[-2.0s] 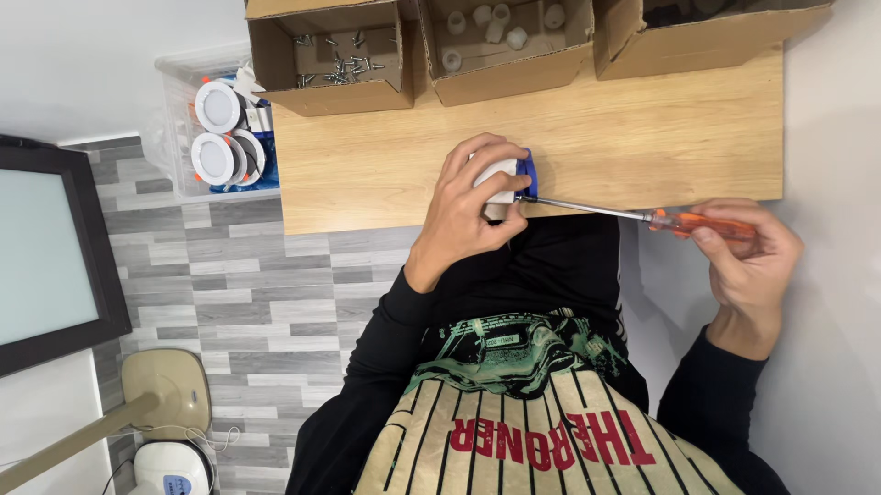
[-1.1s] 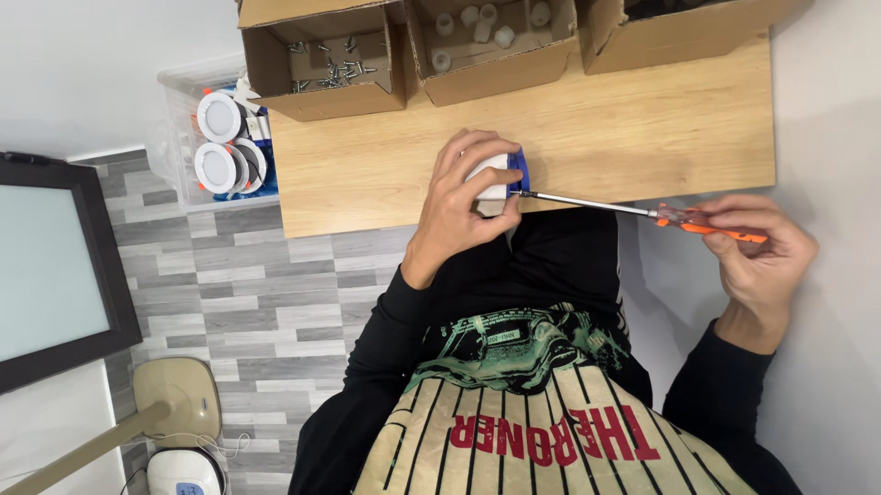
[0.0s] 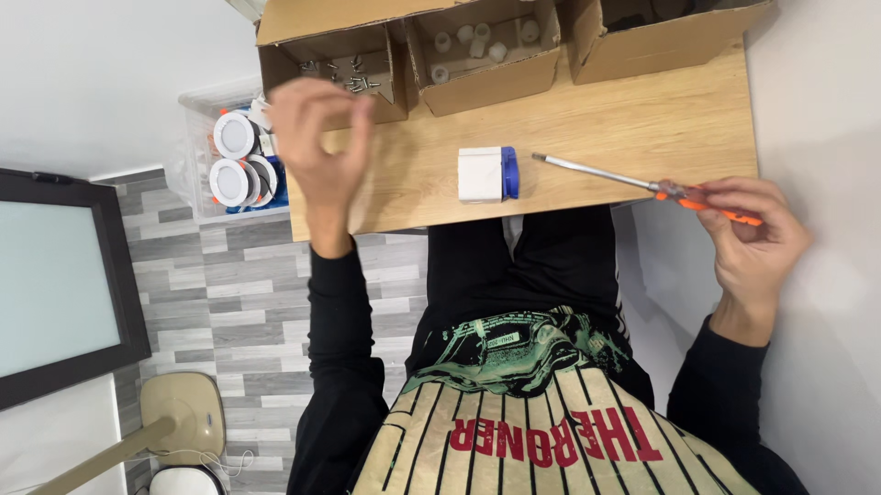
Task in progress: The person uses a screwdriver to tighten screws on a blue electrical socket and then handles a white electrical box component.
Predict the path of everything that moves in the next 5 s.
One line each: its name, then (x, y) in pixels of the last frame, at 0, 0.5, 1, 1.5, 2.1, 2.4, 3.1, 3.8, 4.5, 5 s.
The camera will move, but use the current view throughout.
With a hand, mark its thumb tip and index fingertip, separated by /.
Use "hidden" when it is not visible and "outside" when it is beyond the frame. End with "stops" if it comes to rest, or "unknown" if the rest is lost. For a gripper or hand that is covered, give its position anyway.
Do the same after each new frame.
orange-handled screwdriver: (650, 187) (625, 145) (611, 143) (610, 145) (592, 153) (592, 153) (592, 153) (592, 153) (579, 133) outside
blue socket with black back: (509, 173) (514, 180) (501, 181) (497, 181) (510, 237) (498, 244) (341, 289) (193, 357) outside (2, 222)
white electrical box: (479, 175) (494, 183) (483, 194) (485, 190) stops
thin black gasket: hidden hidden hidden hidden hidden (518, 241) (717, 51) hidden hidden hidden
left hand: (365, 95)/(353, 108) (523, 205)/(524, 155) (522, 207)/(518, 156) (517, 208)/(518, 167) (496, 266)/(520, 233) (489, 283)/(505, 242) (301, 331)/(317, 289) (87, 402)/(148, 349) outside outside
right hand: (699, 200)/(713, 201) (667, 155)/(680, 145) (642, 163)/(657, 154) (636, 164)/(655, 154) (532, 220)/(527, 206) (527, 233)/(523, 229) (749, 57)/(734, 49) (564, 139)/(571, 118) (577, 132)/(575, 131) outside

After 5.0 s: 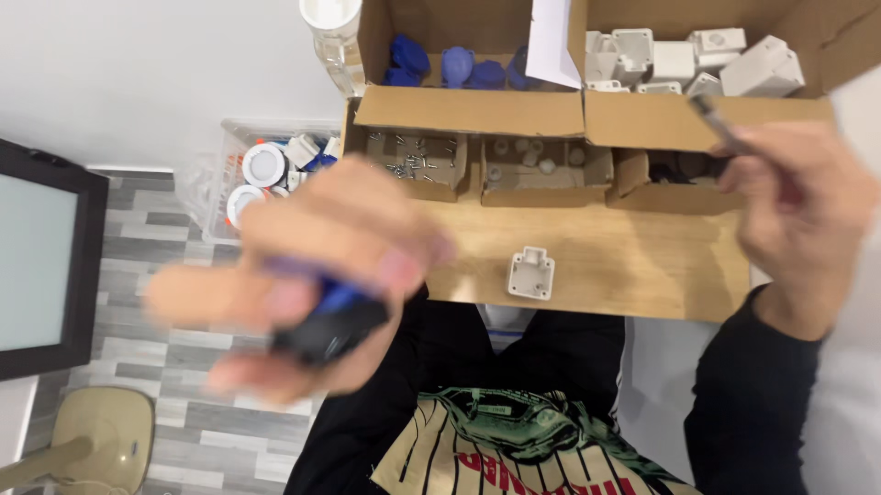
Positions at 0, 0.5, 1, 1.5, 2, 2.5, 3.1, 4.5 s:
orange-handled screwdriver: (750, 154) (748, 132) (720, 161) (707, 151) (704, 126) (690, 131) (696, 149) (632, 175)
blue socket with black back: (330, 313) (519, 97) (564, 98) (572, 105) (545, 81) (547, 79) (558, 106) (525, 128)
left hand: (218, 372)/(298, 310) (489, 57)/(532, 54) (538, 76)/(589, 61) (563, 82)/(603, 69) (536, 19)/(564, 56) (534, 19)/(558, 47) (525, 84)/(589, 65) (500, 157)/(553, 107)
right hand: (745, 147)/(739, 133) (741, 157)/(773, 116) (687, 151)/(730, 208) (674, 138)/(649, 150) (703, 134)/(618, 117) (702, 115)/(603, 108) (696, 124)/(629, 143) (586, 202)/(560, 170)

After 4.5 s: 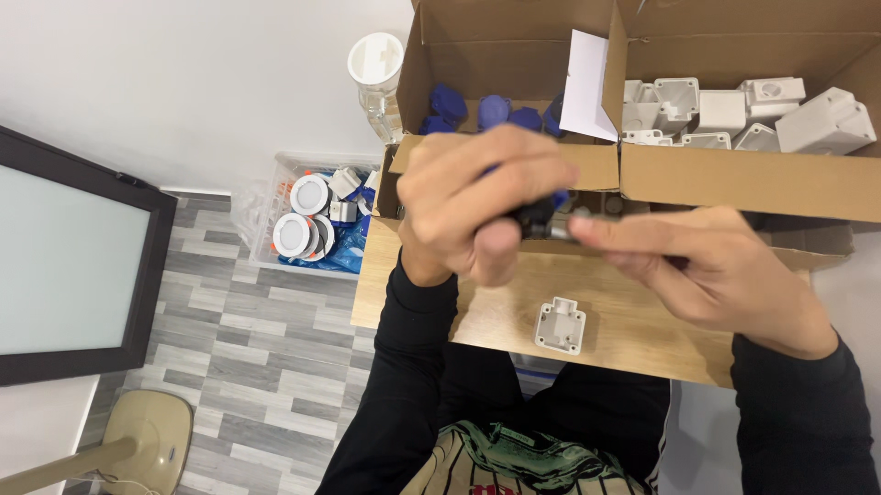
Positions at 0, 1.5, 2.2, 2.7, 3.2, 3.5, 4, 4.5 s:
orange-handled screwdriver: (654, 247) (674, 234) (645, 215) (625, 236) (680, 227) (672, 232) (674, 224) (673, 214)
blue socket with black back: (534, 206) (523, 193) (509, 145) (505, 180) (478, 188) (504, 198) (531, 191) (537, 180)
left hand: (502, 241)/(568, 181) (485, 237)/(561, 159) (522, 148)/(524, 125) (521, 305)/(526, 131) (378, 306)/(507, 144) (430, 321)/(537, 153) (483, 315)/(560, 148) (528, 310)/(557, 135)
right hand: (609, 264)/(581, 232) (648, 208)/(590, 217) (635, 190)/(568, 185) (577, 240)/(553, 205) (681, 196)/(608, 194) (677, 199)/(592, 203) (668, 190)/(599, 192) (653, 179)/(598, 180)

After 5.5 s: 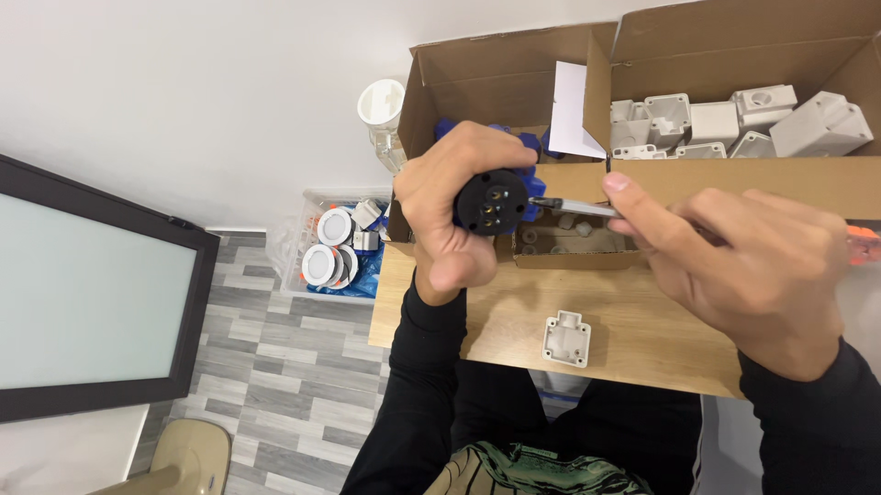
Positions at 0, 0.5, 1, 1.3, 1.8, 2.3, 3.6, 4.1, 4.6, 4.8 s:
orange-handled screwdriver: (688, 226) (684, 225) (654, 232) (690, 221) (747, 221) (715, 256) (692, 255) (693, 262) (768, 263) (837, 192)
blue socket with black back: (497, 199) (512, 203) (501, 219) (494, 176) (514, 133) (572, 151) (609, 197) (607, 202) (605, 210) (608, 214)
left hand: (435, 290)/(528, 168) (462, 301)/(541, 177) (450, 313)/(532, 181) (451, 201)/(518, 155) (554, 165)/(522, 93) (572, 167)/(594, 124) (582, 149)/(662, 150) (579, 151)/(658, 153) (579, 155)/(660, 185) (589, 155)/(649, 208)
right hand: (623, 206)/(614, 180) (627, 189)/(609, 181) (603, 228)/(577, 193) (622, 210)/(615, 181) (685, 219)/(682, 173) (641, 235)/(665, 189) (604, 223)/(649, 179) (602, 238)/(645, 187) (708, 245)/(682, 170) (768, 187)/(725, 220)

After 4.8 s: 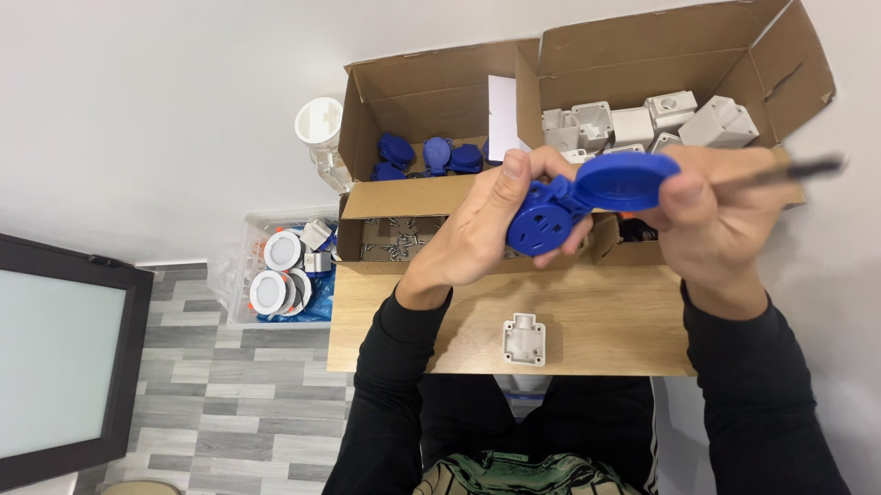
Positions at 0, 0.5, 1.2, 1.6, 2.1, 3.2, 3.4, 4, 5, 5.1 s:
orange-handled screwdriver: (736, 183) (708, 145) (658, 258) (647, 263) (658, 247) (688, 210) (678, 212) (658, 232) (662, 246) (672, 241)
blue socket with black back: (548, 217) (541, 213) (557, 213) (551, 211) (548, 176) (581, 178) (577, 174) (559, 178) (550, 186) (537, 191)
left hand: (523, 163)/(584, 208) (515, 150)/(578, 207) (510, 160)/(579, 170) (529, 201)/(578, 162) (574, 215)/(566, 126) (584, 221)/(559, 124) (566, 234)/(548, 132) (565, 223)/(534, 141) (540, 222)/(534, 129) (524, 230)/(520, 131)
right hand: (681, 182)/(651, 214) (666, 129)/(685, 195) (566, 264)/(591, 198) (546, 246)/(581, 204) (572, 248)/(598, 184) (625, 165)/(625, 136) (619, 169)/(623, 142) (600, 212)/(618, 141) (602, 191)/(609, 186) (611, 201)/(636, 174)

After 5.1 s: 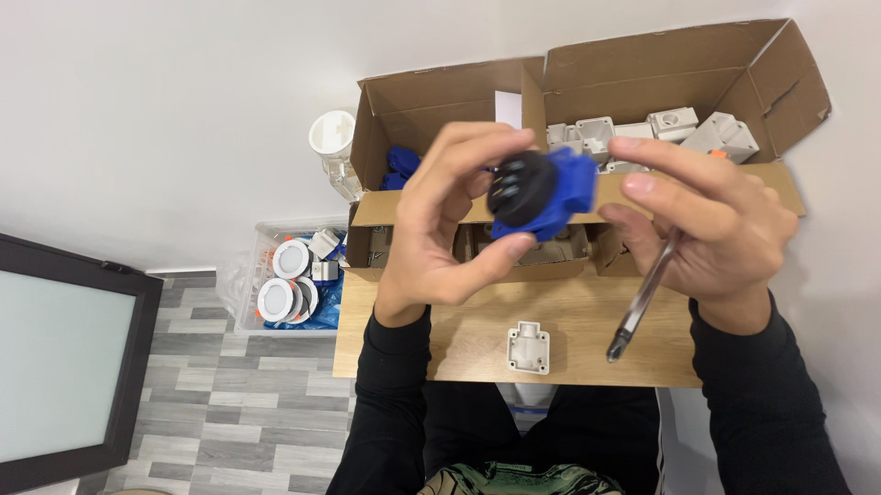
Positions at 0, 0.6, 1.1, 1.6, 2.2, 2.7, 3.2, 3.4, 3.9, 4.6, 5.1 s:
orange-handled screwdriver: (670, 246) (678, 328) (720, 385) (739, 387) (600, 342) (552, 324) (567, 314) (611, 289) (673, 301) (704, 323) (719, 341)
blue socket with black back: (540, 191) (408, 152) (388, 133) (417, 126) (436, 125) (446, 168) stops
white electrical box: (529, 349) (529, 349) (529, 349) (529, 349) (529, 349) (520, 355) (519, 330) (536, 277) (600, 263) (584, 267) (608, 288)
left hand: (528, 234)/(525, 141) (429, 206)/(376, 108) (417, 168)/(326, 79) (457, 151)/(376, 110) (470, 139)/(445, 95) (458, 156)/(460, 131) (495, 166)/(490, 146) (525, 240)/(530, 171) (572, 304)/(604, 186) (553, 307)/(576, 229) (550, 312)/(577, 248)
right hand: (612, 208)/(635, 183) (607, 345)/(639, 267) (638, 490)/(659, 371) (650, 488)/(671, 387) (533, 393)/(540, 329) (512, 390)/(505, 323) (527, 364)/(513, 317) (553, 326)/(530, 249) (595, 287)/(617, 239) (593, 308)/(688, 289) (681, 322)/(688, 318)

